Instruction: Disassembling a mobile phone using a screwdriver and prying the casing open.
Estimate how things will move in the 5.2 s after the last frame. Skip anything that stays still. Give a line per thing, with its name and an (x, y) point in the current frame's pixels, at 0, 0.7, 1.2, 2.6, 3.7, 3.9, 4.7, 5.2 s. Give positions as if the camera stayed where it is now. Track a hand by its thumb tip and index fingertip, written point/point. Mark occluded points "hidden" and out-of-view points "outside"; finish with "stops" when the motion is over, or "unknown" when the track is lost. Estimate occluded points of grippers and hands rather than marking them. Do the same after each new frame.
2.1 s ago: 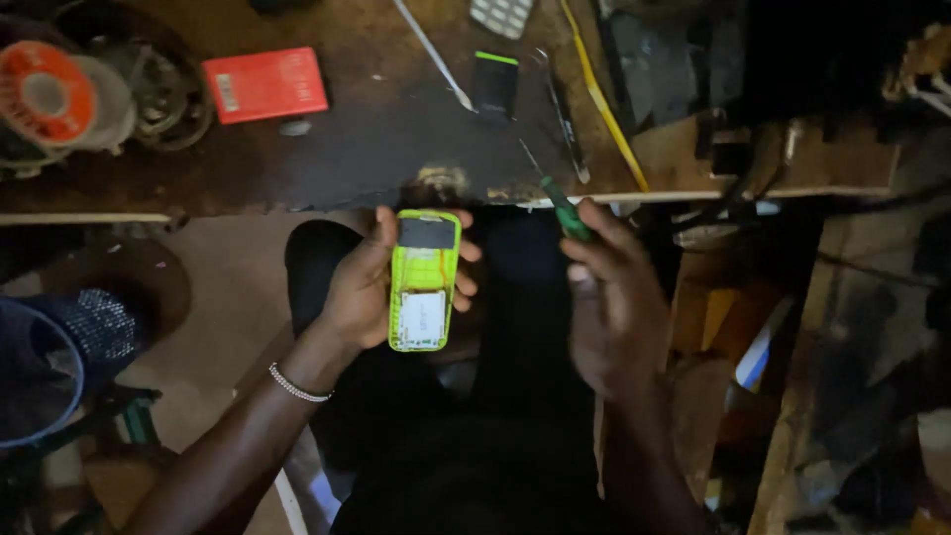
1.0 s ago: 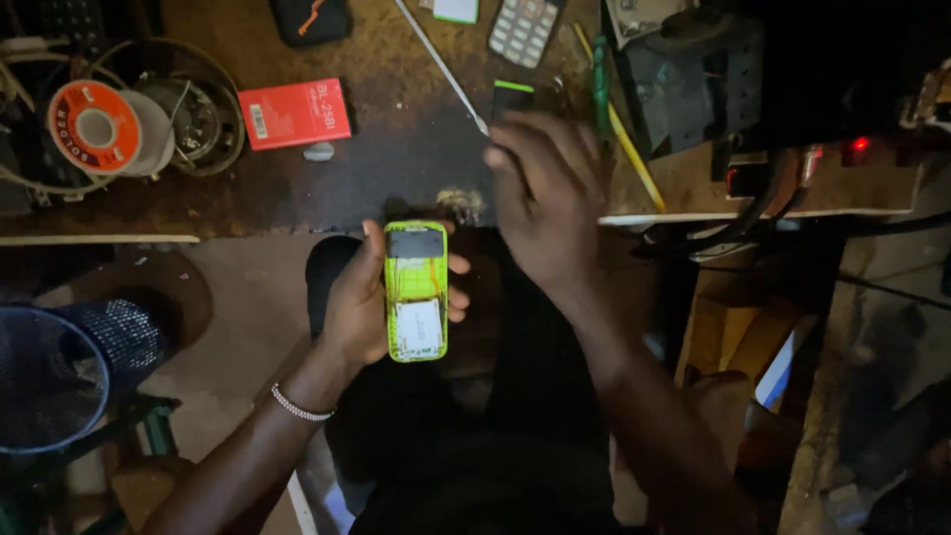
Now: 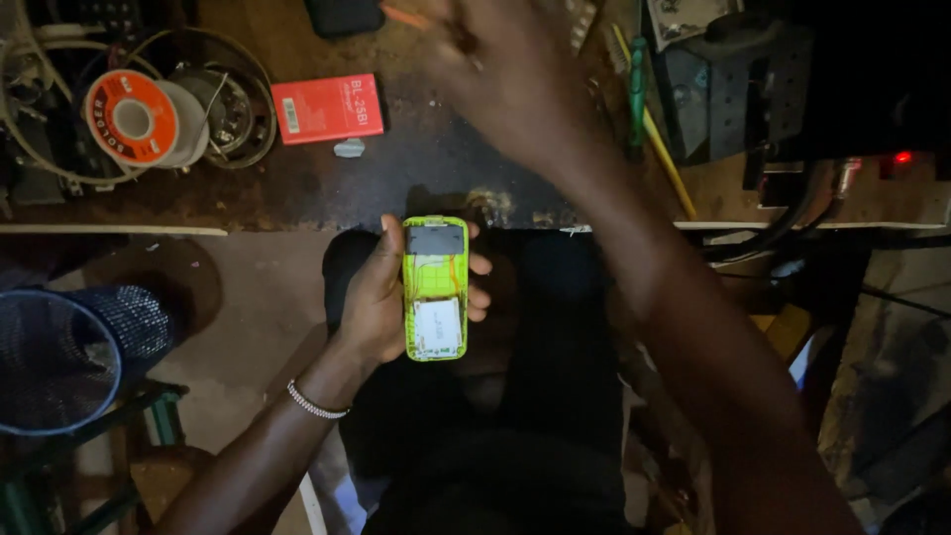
lime green mobile phone: (435, 288) (515, 363) (580, 426) (605, 473) (598, 419) (589, 422) (611, 433) (613, 437)
small orange plastic strip: (446, 215) (555, 457) hidden (651, 505) (668, 469) (671, 463) (670, 509) (672, 533)
left hand: (387, 218)/(476, 229) (471, 303)/(550, 308) (557, 358)/(621, 373) (585, 389)/(640, 429) (623, 465)/(606, 394) (614, 464)/(600, 396) (624, 480)/(621, 411) (630, 484)/(627, 416)

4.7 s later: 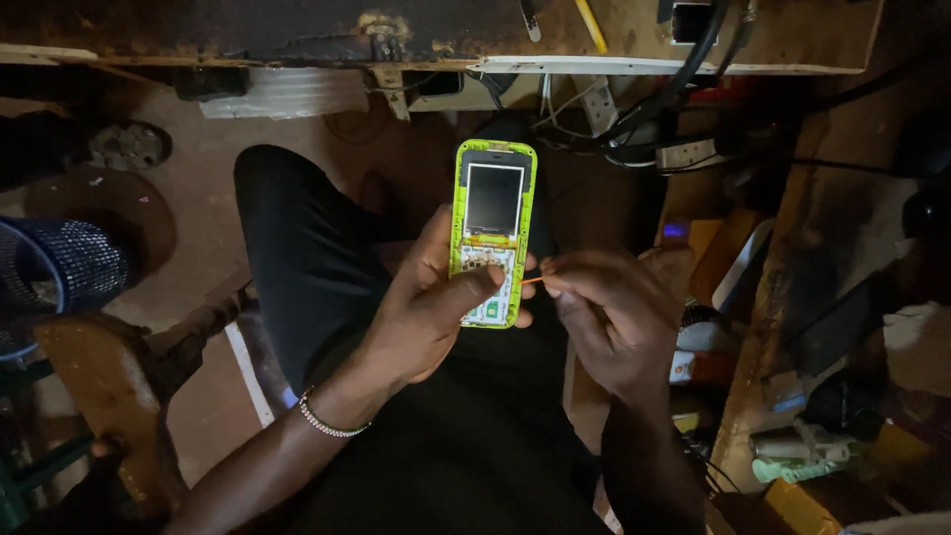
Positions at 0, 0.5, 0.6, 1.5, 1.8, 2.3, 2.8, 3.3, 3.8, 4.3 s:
small orange plastic strip: (535, 279) (527, 288) (527, 289) (527, 274) (523, 285) (518, 276) (513, 267) (508, 264) stops
left hand: (503, 274)/(506, 216) (510, 280)/(513, 223) (511, 281)/(513, 224) (516, 287)/(501, 220) (519, 286)/(506, 223) (509, 288)/(498, 226) (501, 284)/(489, 226) (502, 284)/(489, 227) (496, 277)/(481, 221) (504, 276)/(488, 217)
right hand: (565, 284)/(546, 271) (551, 289)/(537, 286) (554, 290)/(534, 282) (523, 275)/(529, 266) (527, 267)/(529, 268) (521, 264)/(527, 267) (532, 252)/(525, 256) (523, 255)/(520, 260) (528, 253)/(528, 252) (529, 257)/(533, 251)

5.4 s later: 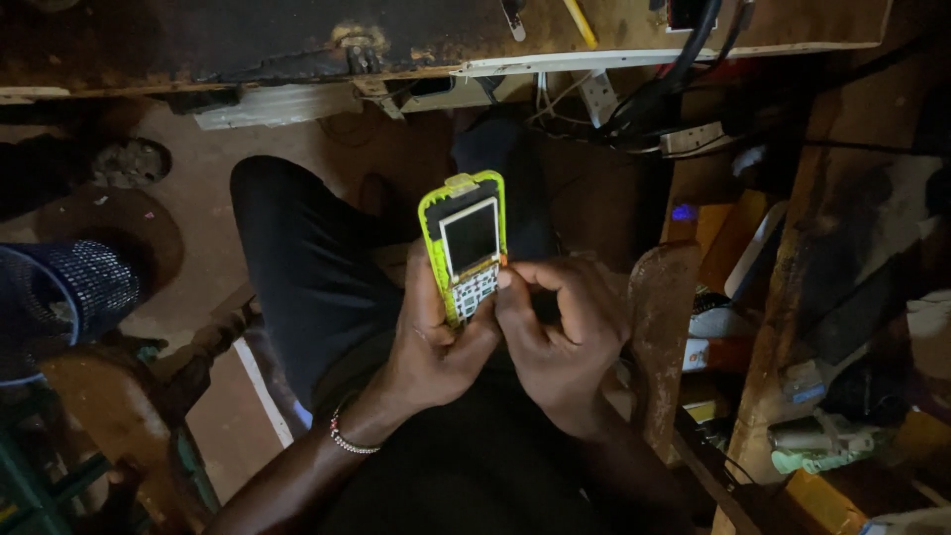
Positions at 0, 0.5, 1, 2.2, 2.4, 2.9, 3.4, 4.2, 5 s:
lime green mobile phone: (468, 250) (472, 255) (459, 252) (474, 251) (469, 250) (434, 206) (436, 192) (435, 185) (436, 195)
small orange plastic strip: (504, 260) (505, 264) (498, 266) (503, 261) (494, 248) (473, 221) (481, 215) (517, 208) (498, 228)
left hand: (482, 299)/(464, 237) (479, 305)/(464, 244) (476, 309)/(460, 241) (476, 304)/(474, 249) (471, 302)/(476, 253) (452, 266)/(446, 203) (468, 253)/(451, 185) (469, 248)/(453, 182) (475, 264)/(455, 182)
right hand: (505, 261)/(516, 262) (517, 269)/(514, 283) (510, 269)/(509, 275) (511, 255)/(510, 249) (508, 255)/(503, 252) (477, 222)/(483, 221) (488, 237)/(495, 204) (517, 216)/(516, 209) (508, 263)/(511, 231)

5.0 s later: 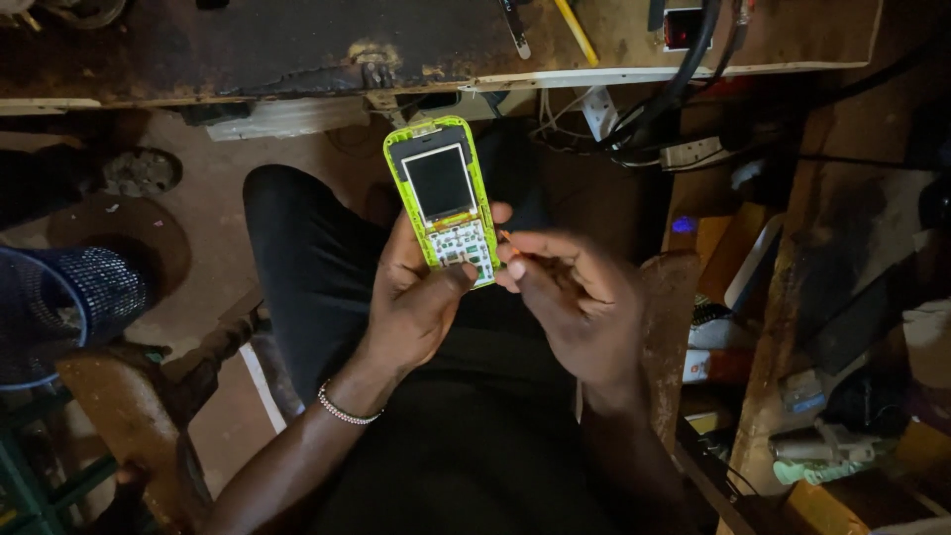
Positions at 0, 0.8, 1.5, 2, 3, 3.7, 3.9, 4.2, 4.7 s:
lime green mobile phone: (444, 205) (449, 210) (450, 213) (451, 216) (458, 219) (452, 219) stops
left hand: (481, 270)/(463, 193) (486, 273)/(479, 212) (487, 274)/(479, 213) (482, 273)/(471, 208) (487, 274)/(475, 211) (478, 279)/(467, 206) stops
right hand: (513, 269)/(516, 239) (505, 241)/(507, 228) (490, 246)/(496, 228) (499, 251)/(503, 232) (496, 247)/(508, 232) (500, 244)/(496, 228) (499, 246)/(496, 229) (497, 244)/(501, 224) (488, 256)/(496, 229)

